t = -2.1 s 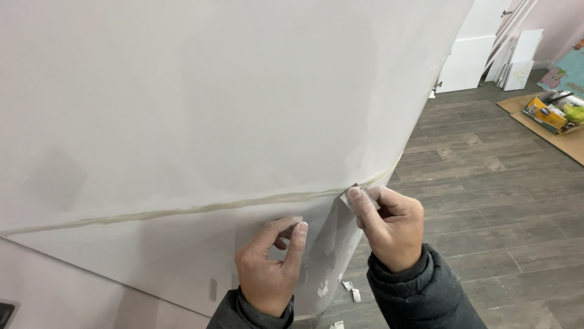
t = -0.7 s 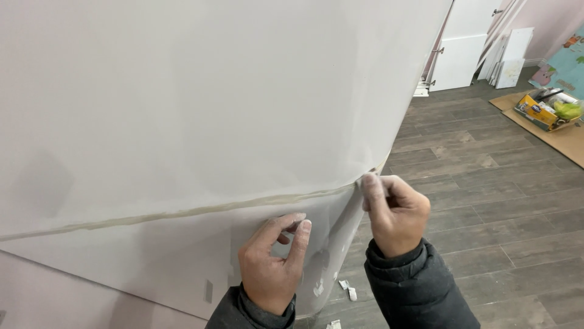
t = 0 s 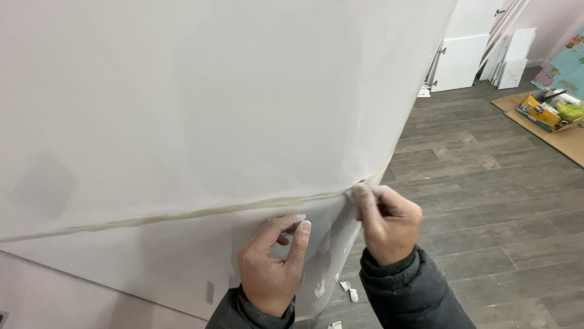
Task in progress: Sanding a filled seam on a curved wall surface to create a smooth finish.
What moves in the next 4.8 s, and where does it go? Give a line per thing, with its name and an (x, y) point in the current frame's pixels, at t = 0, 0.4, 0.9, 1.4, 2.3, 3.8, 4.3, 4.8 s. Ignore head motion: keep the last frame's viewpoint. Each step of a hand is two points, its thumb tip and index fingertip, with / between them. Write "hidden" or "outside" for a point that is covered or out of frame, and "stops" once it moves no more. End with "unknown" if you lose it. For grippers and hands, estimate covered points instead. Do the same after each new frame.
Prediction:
small folded piece of sandpaper: (356, 190) (362, 187) (359, 188) (370, 183) (352, 196) (349, 196) (376, 176) (364, 184)
left hand: (304, 224)/(304, 219) (310, 224)/(309, 217) (311, 225)/(311, 219) (311, 223)/(312, 219) (308, 224)/(308, 221) (303, 221)/(303, 216) (323, 225)/(325, 224) (318, 221)/(321, 222)
right hand: (359, 188)/(352, 205) (362, 188)/(356, 199) (360, 191)/(355, 205) (369, 186)/(364, 201) (355, 192)/(357, 218) (350, 193)/(364, 219) (378, 174)/(373, 194) (368, 180)/(367, 202)

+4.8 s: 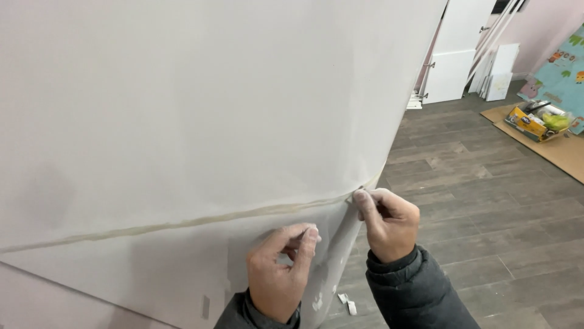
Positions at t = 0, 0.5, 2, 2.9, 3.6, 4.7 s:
small folded piece of sandpaper: (357, 195) (370, 183) (378, 186) (361, 201) (375, 173) (342, 182)
left hand: (312, 232)/(315, 232) (310, 233)/(311, 233) (229, 213)/(238, 210) (270, 201)/(229, 174) (257, 183)/(228, 157) (323, 176)/(275, 161)
right hand: (360, 191)/(360, 212) (372, 182)/(366, 203) (378, 183)/(376, 201) (361, 198)/(356, 207) (368, 172)/(381, 184) (343, 188)/(350, 179)

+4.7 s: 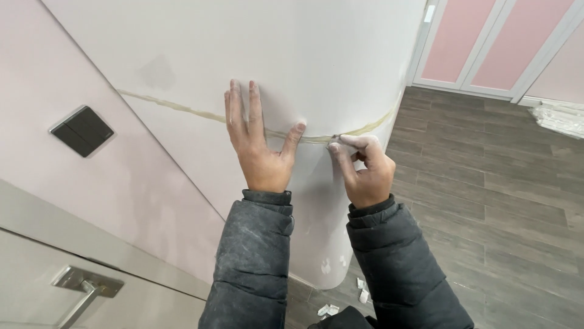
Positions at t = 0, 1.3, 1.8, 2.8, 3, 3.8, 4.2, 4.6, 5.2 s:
small folded piece of sandpaper: (335, 141) (358, 135) (354, 135) (358, 132) (368, 129) (332, 145) (359, 138) (332, 142) (336, 144)
left hand: (303, 120)/(253, 86) (301, 124)/(250, 91) (298, 124)/(250, 92) (291, 124)/(248, 91) (292, 125)/(248, 92) (292, 128)/(248, 94) (294, 128)/(249, 92) (296, 129)/(250, 95) (296, 139)/(232, 95)
right hand: (333, 146)/(343, 141) (353, 137)/(366, 144) (350, 137)/(361, 138) (353, 134)/(365, 138) (365, 130)/(377, 137) (328, 150)/(340, 151) (354, 139)/(367, 142) (335, 141)/(344, 143) (334, 141)/(338, 147)

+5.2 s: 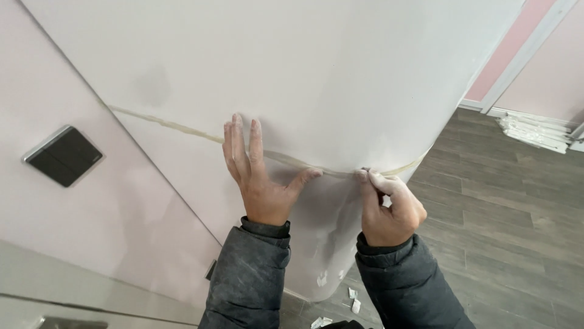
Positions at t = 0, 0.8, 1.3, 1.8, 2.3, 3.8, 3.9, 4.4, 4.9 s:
small folded piece of sandpaper: (366, 173) (367, 183) (377, 192) (340, 183) (333, 183) (350, 181) (328, 175) (343, 180) (354, 181)
left hand: (323, 167)/(255, 120) (316, 167)/(256, 120) (355, 175)/(298, 120) (324, 170)/(264, 123) (276, 170)/(229, 135) (297, 173)/(275, 140) (297, 173)/(276, 140) (279, 171)/(274, 141) (267, 180)/(274, 139)
right hand: (363, 169)/(368, 177) (363, 185)/(374, 187) (374, 191)/(393, 187) (336, 185)/(342, 194) (329, 179)/(335, 204) (344, 180)/(351, 200) (324, 175)/(328, 195) (337, 178)/(344, 195) (351, 180)/(362, 202)

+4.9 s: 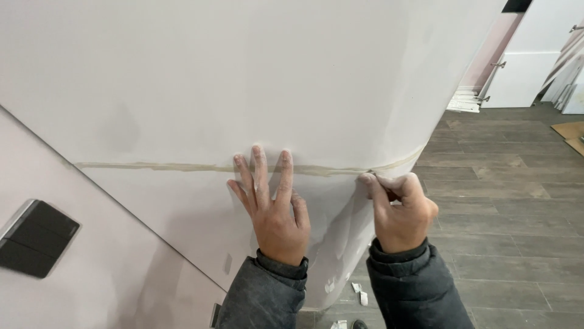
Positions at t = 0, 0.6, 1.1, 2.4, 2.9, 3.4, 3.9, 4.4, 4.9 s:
small folded piece of sandpaper: (370, 175) (372, 176) (344, 180) (394, 178) (353, 218) (358, 235) (359, 241) (349, 229) (350, 235)
left hand: (283, 199)/(286, 155) (283, 199)/(284, 156) (287, 194)/(288, 157) (293, 201)/(285, 169) (341, 232)/(338, 212) (351, 251)/(353, 247) (359, 258)/(348, 245) (343, 234)/(341, 219) (354, 243)/(337, 212)
right hand: (365, 176)/(384, 193) (368, 175)/(380, 191) (343, 175)/(352, 188) (397, 169)/(400, 187) (356, 224)/(364, 213) (358, 243)/(358, 216) (358, 242)/(365, 229) (350, 239)/(351, 218) (360, 234)/(356, 228)

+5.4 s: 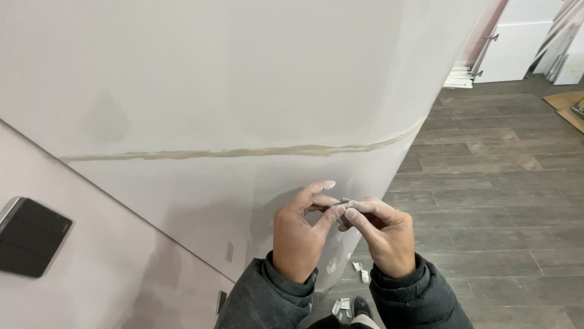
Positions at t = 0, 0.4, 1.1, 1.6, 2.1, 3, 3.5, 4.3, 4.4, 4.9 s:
small folded piece of sandpaper: (346, 207) (357, 196) (367, 159) (374, 159) (372, 160) (344, 167) (354, 159) (360, 162) (345, 164) (365, 156)
left hand: (342, 207)/(334, 184) (350, 193)/(339, 172) (315, 171)/(309, 163) (320, 174)/(308, 169) (303, 175)/(289, 146) (316, 171)/(298, 141) stops
right hand: (347, 214)/(344, 210) (359, 194)/(353, 204) (367, 157)/(361, 170) (376, 155)/(367, 159) (377, 155)/(369, 170) (340, 165)/(337, 174) (349, 158)/(347, 173) (356, 158)/(353, 173) (340, 162)/(341, 178) (359, 154)/(359, 170)

